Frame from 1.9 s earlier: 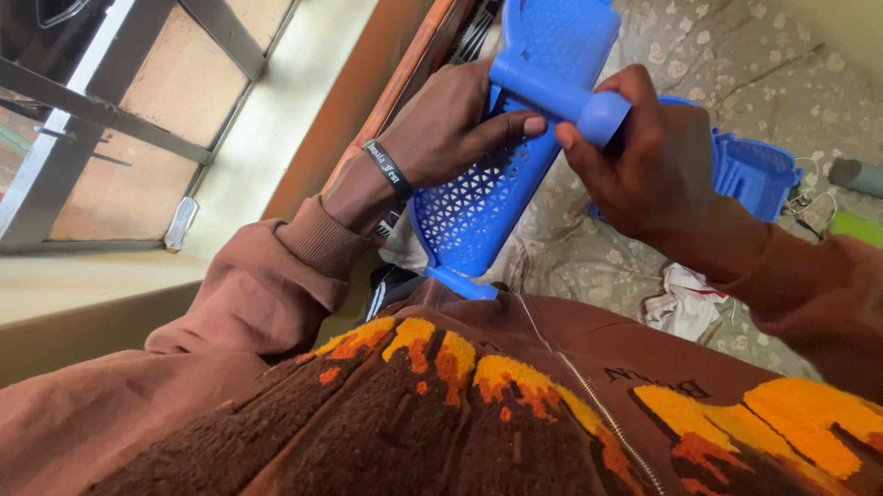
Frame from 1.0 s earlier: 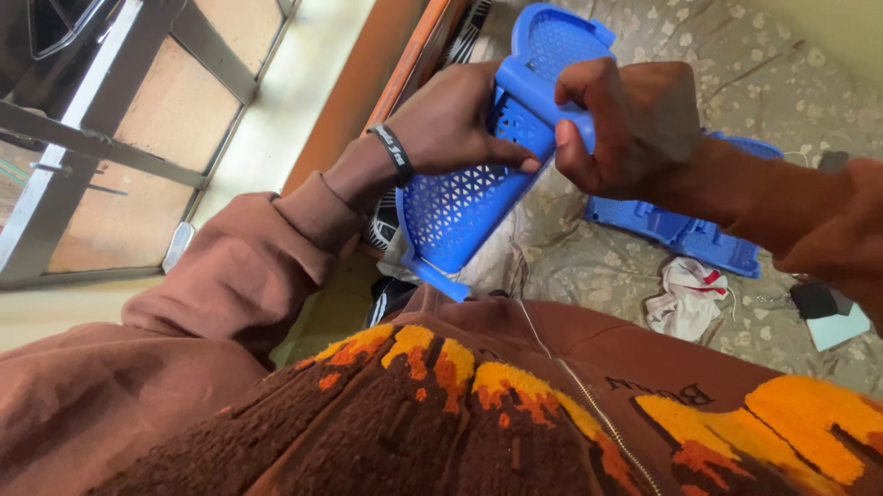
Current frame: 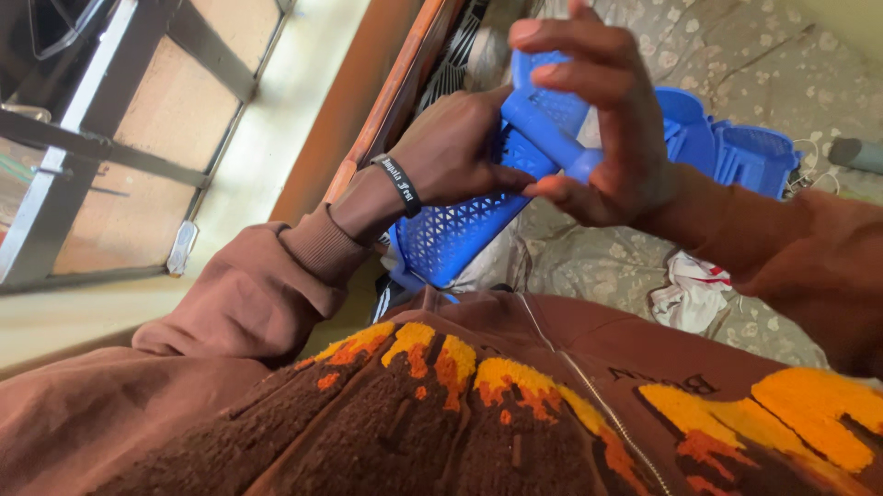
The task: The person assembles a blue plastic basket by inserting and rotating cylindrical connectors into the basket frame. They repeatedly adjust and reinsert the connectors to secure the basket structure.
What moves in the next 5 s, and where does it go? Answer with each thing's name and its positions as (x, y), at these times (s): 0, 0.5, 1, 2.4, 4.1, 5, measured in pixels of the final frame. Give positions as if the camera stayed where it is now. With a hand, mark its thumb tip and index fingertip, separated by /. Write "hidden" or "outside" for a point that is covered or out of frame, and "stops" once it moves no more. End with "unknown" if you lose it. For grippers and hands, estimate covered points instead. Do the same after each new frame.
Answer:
blue perforated plastic basket: (483, 186) (485, 162) (489, 196) (506, 162) (474, 157) (491, 135)
blue cylindrical connector with rounded foot: (566, 149) (552, 190) (564, 161) (597, 130) (558, 118) (612, 109)
left hand: (530, 187)/(523, 117) (520, 197)/(527, 108) (523, 197)/(518, 140) (556, 169)/(546, 1) (516, 149)/(518, 26) (552, 60)/(507, 79)
right hand: (531, 190)/(541, 69) (614, 160)/(609, 50) (517, 230)/(546, 94) (744, 44)/outside (583, 138)/(560, 157) (618, 76)/(571, 79)

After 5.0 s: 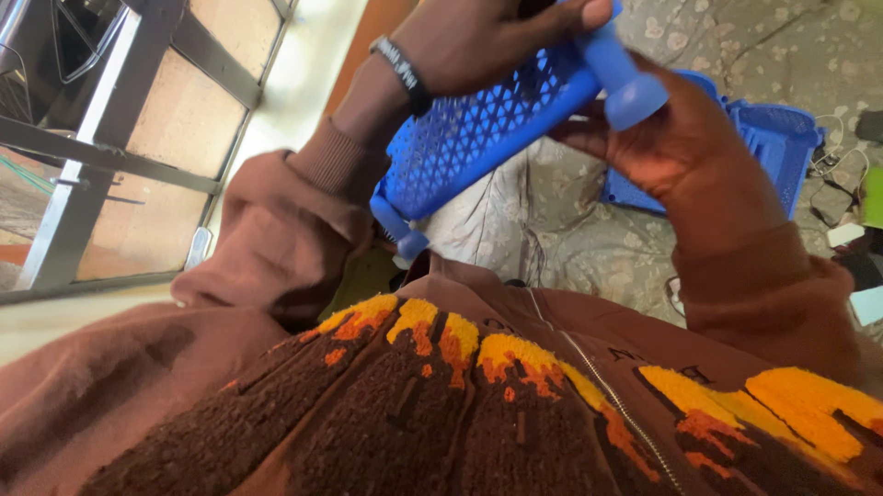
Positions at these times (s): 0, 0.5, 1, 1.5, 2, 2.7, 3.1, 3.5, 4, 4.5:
blue perforated plastic basket: (497, 110) (542, 77) (556, 99) (545, 130) (537, 153) (568, 155) (571, 148) (569, 145) (579, 135) (583, 101)
blue cylindrical connector with rounded foot: (621, 80) (565, 135) (506, 243) (502, 264) (491, 269) (536, 256) (556, 239) (563, 235) (568, 233) (571, 221)
blue cylindrical connector with rounded foot: hidden hidden (685, 153) (685, 153) (685, 153) (685, 153) hidden hidden hidden (662, 154)
left hand: (559, 29)/(512, 52) (568, 11)/(567, 10) (532, 90)/(530, 78) (563, 103)/(558, 95) (576, 67)/(563, 71) (595, 90)/(582, 97) (587, 97)/(575, 104) (575, 97)/(564, 106) (585, 86)/(573, 101) (588, 80)/(552, 108)
right hand: (627, 44)/(579, 50) (587, 78)/(594, 50) (569, 131)/(617, 101) (570, 129)/(612, 82) (578, 152)/(606, 125) (641, 200)/(656, 193) (653, 183)/(671, 176) (658, 191)/(674, 182) (676, 188)/(679, 191) (679, 155)/(688, 142)

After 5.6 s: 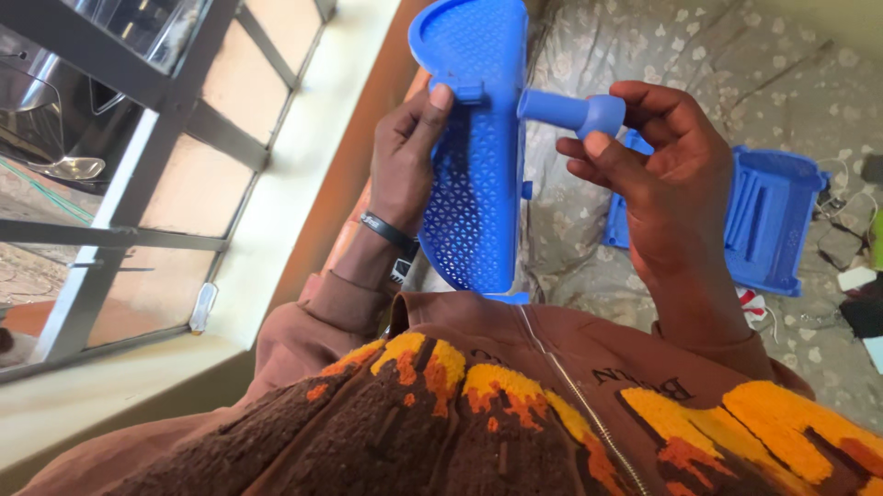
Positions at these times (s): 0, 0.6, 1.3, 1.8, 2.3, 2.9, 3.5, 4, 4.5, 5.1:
blue perforated plastic basket: (473, 149) (476, 136) (490, 140) (492, 145) (491, 149) (494, 152) (497, 155) stops
blue cylindrical connector with rounded foot: (571, 112) (568, 103) (573, 107) (576, 110) (576, 115) (580, 118) (580, 125) stops
left hand: (443, 91)/(470, 111) (449, 88)/(481, 111) (471, 93)/(479, 133) (477, 97)/(479, 138) (477, 98)/(478, 138) (482, 102)/(484, 138) (484, 102)/(485, 140) (486, 104)/(485, 144) (487, 104)/(491, 139) (486, 108)/(503, 136)
right hand: (594, 145)/(617, 100) (588, 137)/(615, 79) (589, 140)/(614, 83) (592, 151)/(618, 77) (579, 145)/(598, 84) (591, 144)/(604, 90) (577, 150)/(594, 115) (579, 143)/(591, 121) (577, 149)/(596, 119) (579, 151)/(596, 124)

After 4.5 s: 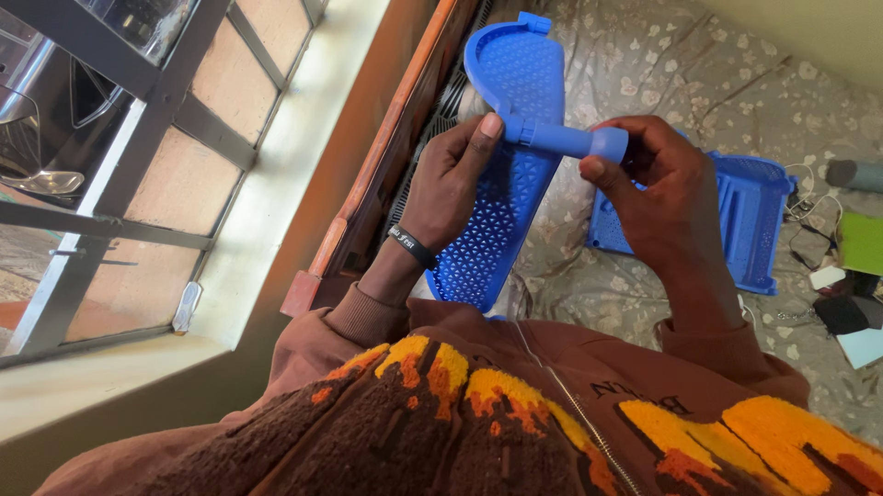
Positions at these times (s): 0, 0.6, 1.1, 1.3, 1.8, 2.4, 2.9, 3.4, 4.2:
right hand: (579, 165)/(597, 137) (581, 167)/(597, 142) (595, 149)/(593, 147) (571, 169)/(598, 129) (578, 166)/(591, 142) stops

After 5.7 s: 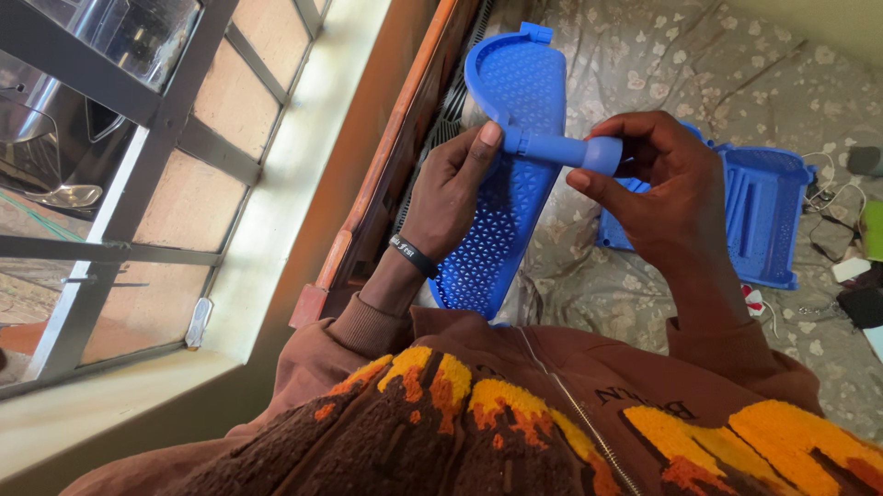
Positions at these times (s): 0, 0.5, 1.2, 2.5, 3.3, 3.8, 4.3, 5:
right hand: (573, 178)/(598, 134) (580, 185)/(609, 130) (602, 149)/(597, 155) (581, 179)/(595, 142) (598, 167)/(597, 145) (589, 179)/(602, 136) (613, 165)/(608, 151) (573, 175)/(589, 133)

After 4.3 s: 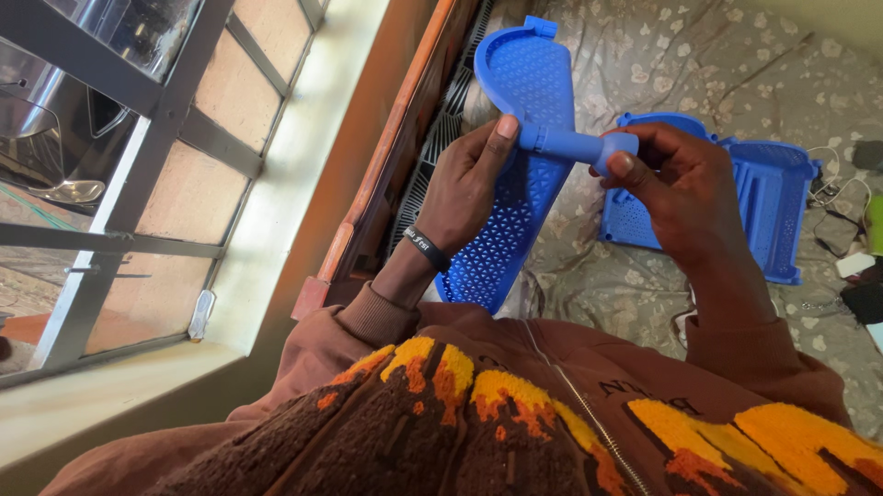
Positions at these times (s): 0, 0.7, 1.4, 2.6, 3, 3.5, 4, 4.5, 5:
left hand: (509, 122)/(519, 155) (497, 115)/(512, 142) (498, 115)/(507, 151) (498, 112)/(510, 146) (499, 112)/(510, 152) (503, 113)/(507, 154) (501, 120)/(514, 155) (496, 120)/(496, 170) (496, 120)/(493, 175)
right hand: (616, 158)/(610, 143) (576, 168)/(593, 125) (581, 158)/(589, 134) (587, 167)/(609, 121) (592, 164)/(607, 124) (604, 151)/(604, 132) (600, 159)/(601, 128) (580, 172)/(599, 126) (582, 168)/(594, 130)

